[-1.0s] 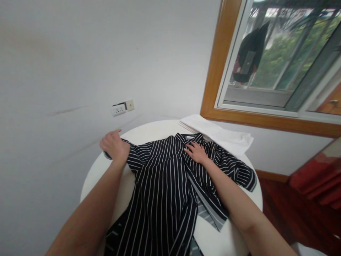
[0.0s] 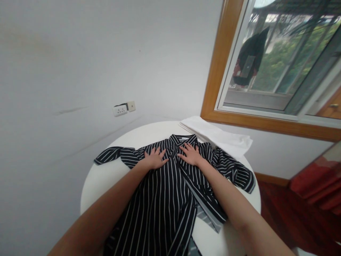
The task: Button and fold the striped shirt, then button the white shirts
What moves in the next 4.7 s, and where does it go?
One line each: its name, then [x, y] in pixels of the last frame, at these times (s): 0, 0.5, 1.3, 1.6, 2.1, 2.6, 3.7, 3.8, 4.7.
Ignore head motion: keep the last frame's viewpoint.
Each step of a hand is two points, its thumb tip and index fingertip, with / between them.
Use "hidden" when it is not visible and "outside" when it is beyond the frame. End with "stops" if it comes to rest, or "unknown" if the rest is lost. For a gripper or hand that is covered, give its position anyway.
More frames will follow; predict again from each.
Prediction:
black shirt with white stripes: [172, 186] [172, 186] [176, 188] [178, 188] [179, 190] [179, 194] [173, 189] [174, 190] [171, 200]
left hand: [169, 158]/[165, 150] [168, 151]/[169, 147] [170, 156]/[168, 150] [172, 159]/[172, 151] [172, 158]/[172, 151] [174, 158]/[172, 150] [170, 151]/[172, 146] [170, 151]/[173, 146] [175, 163]/[177, 156]
right hand: [178, 154]/[180, 146] [179, 155]/[179, 147] [189, 165]/[188, 157] [186, 156]/[189, 149] [190, 159]/[188, 152] [190, 162]/[191, 154] [191, 156]/[189, 153] [191, 160]/[190, 153] [191, 154]/[192, 150]

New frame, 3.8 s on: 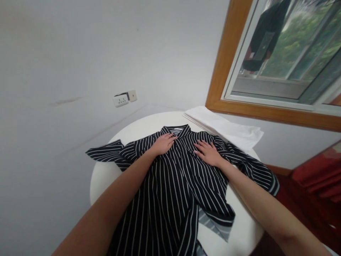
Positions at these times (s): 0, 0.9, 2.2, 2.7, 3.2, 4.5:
black shirt with white stripes: [178, 179] [175, 189] [180, 195] [180, 186] [182, 191] [183, 191]
left hand: [174, 142]/[176, 138] [179, 155]/[180, 148] [182, 152]/[181, 144] [178, 143]/[179, 138] [174, 140]/[177, 138] [179, 139]/[178, 141]
right hand: [195, 152]/[194, 145] [195, 145]/[195, 141] [193, 143]/[192, 140] [187, 151]/[188, 142] [182, 142]/[183, 139] [184, 139]/[183, 140]

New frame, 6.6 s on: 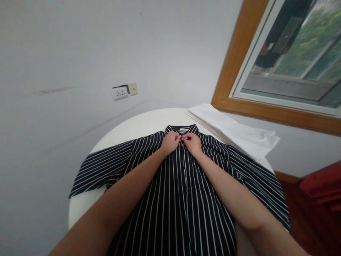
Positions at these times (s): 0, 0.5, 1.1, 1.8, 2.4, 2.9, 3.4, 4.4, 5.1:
left hand: [180, 136]/[180, 139] [178, 135]/[179, 138] [177, 134]/[178, 137] [178, 137]/[180, 136] [175, 138]/[178, 134] [176, 136]/[175, 136] [177, 132]/[176, 138] [182, 151]/[180, 151] [180, 146]/[178, 151]
right hand: [184, 139]/[182, 139] [182, 139]/[182, 139] [183, 141]/[181, 141] [186, 138]/[183, 137] [185, 141]/[183, 138] [185, 141]/[182, 138] [185, 141]/[181, 138] [190, 149]/[188, 151] [186, 148]/[185, 147]

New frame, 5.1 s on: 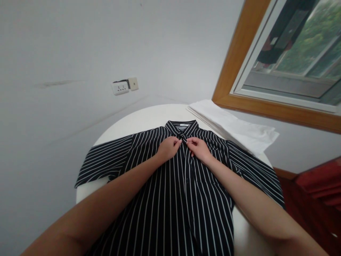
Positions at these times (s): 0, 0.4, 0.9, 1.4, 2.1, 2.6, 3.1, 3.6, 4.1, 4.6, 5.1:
black shirt with white stripes: [180, 193] [180, 194] [180, 194] [178, 193] [178, 193] [178, 193] [179, 193] [178, 184] [176, 187] [176, 189] [178, 186]
left hand: [180, 141]/[178, 147] [180, 142]/[179, 146] [178, 142]/[178, 147] [178, 142]/[178, 147] [180, 141]/[179, 146] [177, 143]/[176, 139] [177, 142]/[178, 136] [177, 136]/[177, 130] [179, 149]/[179, 144] [181, 148]/[182, 142] [181, 149]/[183, 148]
right hand: [186, 143]/[185, 143] [185, 145]/[184, 145] [183, 145]/[182, 144] [184, 146]/[182, 145] [183, 140]/[184, 145] [187, 139]/[185, 144] [190, 147]/[190, 138] [189, 140]/[188, 133] [191, 138]/[188, 135] [187, 154]/[189, 149] [192, 150]/[189, 149]

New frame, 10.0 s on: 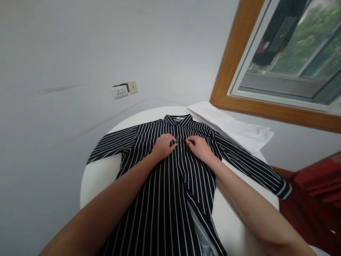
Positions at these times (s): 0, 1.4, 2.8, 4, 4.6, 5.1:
left hand: [176, 144]/[176, 142] [175, 146]/[177, 145] [181, 146]/[180, 147] stops
right hand: [187, 142]/[184, 143] [184, 150]/[184, 149] [188, 144]/[185, 143] [185, 147]/[184, 144] stops

